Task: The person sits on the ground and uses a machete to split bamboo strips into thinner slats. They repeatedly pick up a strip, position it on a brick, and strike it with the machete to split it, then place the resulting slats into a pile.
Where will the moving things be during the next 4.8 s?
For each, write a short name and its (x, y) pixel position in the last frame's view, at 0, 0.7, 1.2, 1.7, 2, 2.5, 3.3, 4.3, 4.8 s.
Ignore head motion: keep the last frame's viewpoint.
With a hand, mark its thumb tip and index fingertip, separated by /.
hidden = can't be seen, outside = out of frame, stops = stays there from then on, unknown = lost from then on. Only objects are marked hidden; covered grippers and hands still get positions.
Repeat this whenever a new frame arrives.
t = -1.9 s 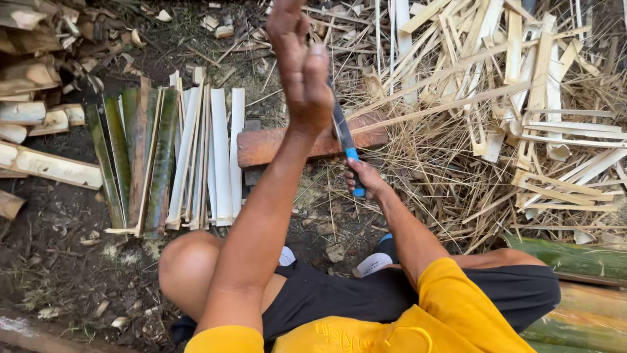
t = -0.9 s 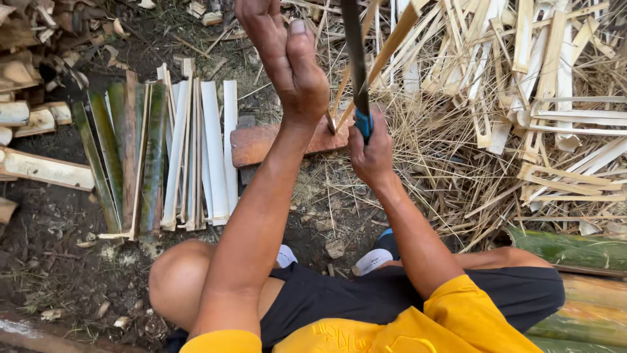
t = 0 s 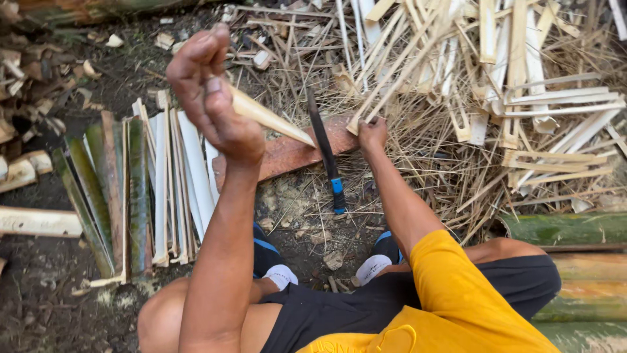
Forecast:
machete with blue handle: (324, 147) (324, 147) (324, 149) (336, 150) (290, 153) (317, 150) (321, 146) (274, 137) (315, 145)
green-backed bamboo strip: (263, 116) (262, 121) (252, 128) (253, 143) (279, 154) (254, 148) (243, 144) (257, 129) (245, 128)
forked pale bamboo offcut: (397, 64) (589, 188) (556, 204) stops
left hand: (222, 84)/(209, 46) (187, 86)/(183, 52) (189, 100)/(158, 72) (226, 122)/(218, 116) (280, 141)/(264, 131) (235, 133)/(227, 124) (200, 129)/(192, 100) (235, 99)/(221, 96) (217, 113)/(192, 97)
right hand: (359, 114)/(367, 113) (501, 160)/(535, 172) (331, 197)/(341, 184) (352, 182)/(359, 167) (342, 217)/(331, 218) (336, 180)/(338, 192) (335, 172)/(337, 188) (303, 186)/(301, 197) (326, 176)/(330, 185)

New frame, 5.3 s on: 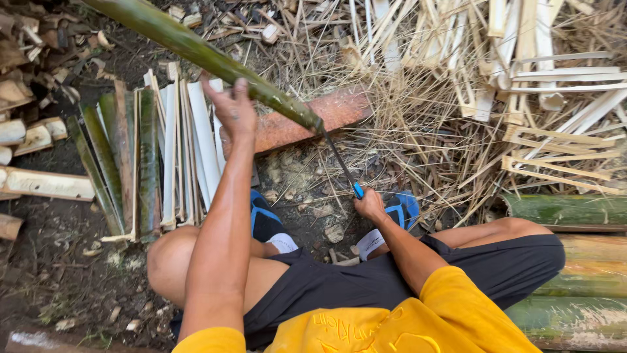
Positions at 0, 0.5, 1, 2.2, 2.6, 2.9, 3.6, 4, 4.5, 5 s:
machete with blue handle: (340, 160) (433, 26) (287, 108) (297, 95) (314, 107) (295, 87) (278, 130) (259, 122) (274, 114) (300, 122)
green-backed bamboo strip: (216, 64) (249, 57) (250, 99) (244, 85) (232, 84) (217, 75) outside outside stops
green-backed bamboo strip: (148, 162) (148, 162) (148, 162) (148, 162) (148, 162) (148, 162) hidden hidden hidden (136, 145)
left hand: (241, 84)/(209, 74) (276, 80)/(270, 78) (190, 56)/(207, 47) (264, 61)/(222, 35) (266, 43)/(228, 18) (234, 28)/(191, 19) (162, 110)/(156, 116) (210, 311)/(195, 300) (216, 284)/(199, 270) (140, 191)/(137, 188)
right hand: (354, 195)/(358, 189) (431, 85)/(436, 74) (323, 166)/(326, 174) (335, 154)/(335, 170) (338, 142)/(338, 160) (323, 142)/(324, 157) (303, 154)/(308, 166) (306, 155)/(309, 161) (322, 158)/(323, 162) (332, 172)/(332, 174)

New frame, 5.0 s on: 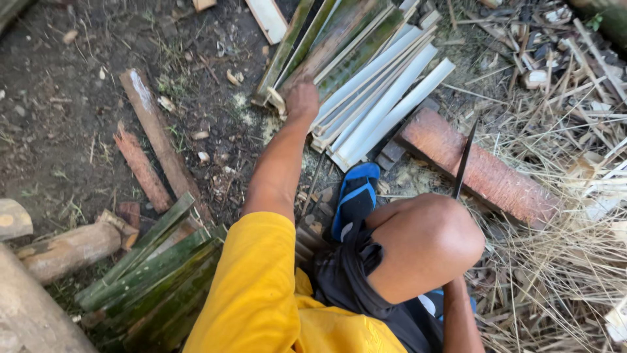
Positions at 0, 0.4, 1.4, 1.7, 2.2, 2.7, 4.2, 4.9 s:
machete with blue handle: (463, 167) (462, 161) outside outside outside outside outside (574, 212)
green-backed bamboo strip: (338, 44) (338, 15) outside (624, 257) (622, 276) outside outside outside
left hand: (310, 83)/(309, 76) (302, 79)/(293, 81) (620, 196)/outside (567, 253)/outside (559, 267)/outside (569, 278)/outside outside outside
right hand: (439, 227)/(434, 226) (435, 221)/(430, 218) (559, 313)/(590, 302) (592, 337)/outside (587, 336)/outside outside outside (570, 225)/(587, 219)

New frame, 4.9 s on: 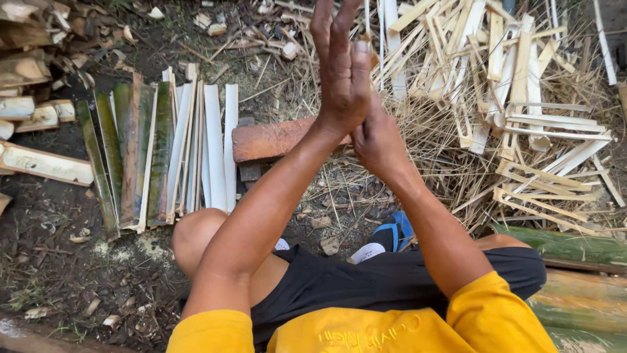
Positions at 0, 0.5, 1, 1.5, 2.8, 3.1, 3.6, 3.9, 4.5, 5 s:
machete with blue handle: (333, 120) (329, 136) (359, 75) (331, 86) (341, 143) (341, 143) (334, 143) (344, 142) (339, 121) (327, 123)
green-backed bamboo strip: (369, 64) (288, 85) hidden hidden (304, 87) (305, 88) (297, 87) (293, 97) (293, 105) (291, 103)
forked pale bamboo offcut: hidden (417, 118) (391, 60) (391, 60) (565, 208) (544, 208) stops
left hand: (356, 49)/(353, 0) (255, 35)/outside (304, 36)/(273, 1) (296, 35)/(281, 0) (264, 37)/(278, 14) (274, 54)/(267, 16) (273, 37)/(263, 27) (285, 60)/(278, 51) (287, 75)/(279, 65) (290, 75)/(282, 64)
right hand: (356, 123)/(361, 111) (337, 152)/(333, 163) (342, 132)/(346, 125) (334, 144)/(336, 148) (511, 169)/(504, 169) (343, 183)/(350, 177) (336, 184)/(351, 177) (347, 178)/(356, 171) (349, 167)/(329, 169) (337, 164)/(323, 162)

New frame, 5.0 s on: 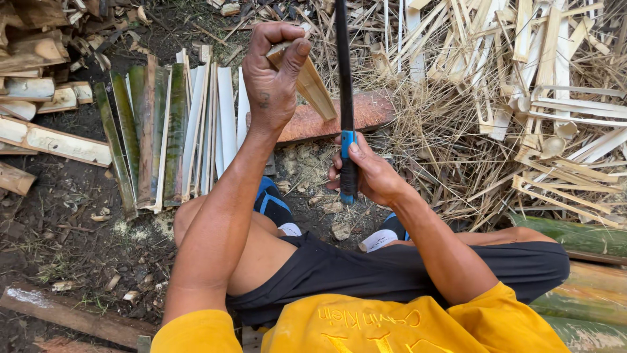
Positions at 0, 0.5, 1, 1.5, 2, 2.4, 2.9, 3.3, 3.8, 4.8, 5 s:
machete with blue handle: (346, 98) (327, 84) (326, 74) (331, 95) (341, 120) (314, 80) (335, 114) (299, 73) (340, 116) (354, 129) (339, 103)
green-backed bamboo strip: (308, 80) (311, 83) (312, 75) (314, 69) (308, 65) (313, 71) (301, 72) (293, 64) (273, 61) (307, 57) (317, 68)
left hand: (308, 50)/(299, 38) (314, 57)/(303, 50) (294, 60)/(284, 60) (274, 34)/(267, 37) (257, 31)/(255, 11) (295, 49)/(289, 33) (286, 37)/(277, 31) (274, 26)/(266, 24) (266, 44)/(234, 26) (323, 64)/(314, 51) (302, 30)/(297, 16)
right hand: (353, 145)/(338, 144) (355, 153)/(345, 153) (345, 160)/(346, 169) (343, 153)/(344, 161) (346, 153)/(348, 163) (336, 161)/(332, 171) (349, 153)/(348, 168) (321, 136)/(323, 148) (351, 150)/(351, 167) (360, 165)/(356, 179) (351, 154)/(348, 167)

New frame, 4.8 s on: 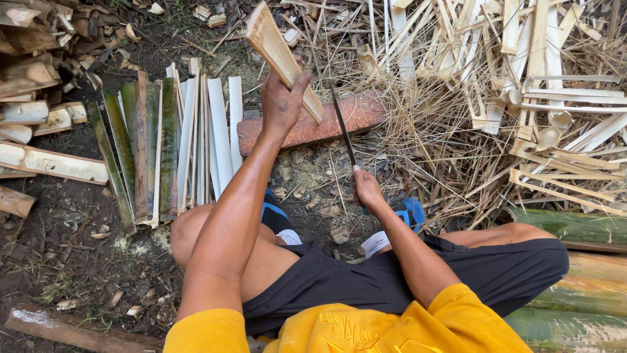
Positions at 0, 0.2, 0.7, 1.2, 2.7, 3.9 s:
machete with blue handle: (344, 132) (325, 109) (318, 120) (306, 107) (328, 115) (275, 116)
green-backed bamboo strip: (286, 67) (289, 80) (257, 90) (248, 96) (240, 81) outside
left hand: (308, 70)/(298, 57) (281, 40)/(275, 26) (215, 41)/(233, 53) (221, 52)/(243, 67) (230, 28)/(199, 25) (237, 321)/(221, 303)
right hand: (355, 167)/(352, 182) (344, 157)/(343, 170) (335, 158)/(339, 167) (341, 166)/(343, 178) (340, 154)/(340, 167) (325, 147)/(325, 154)

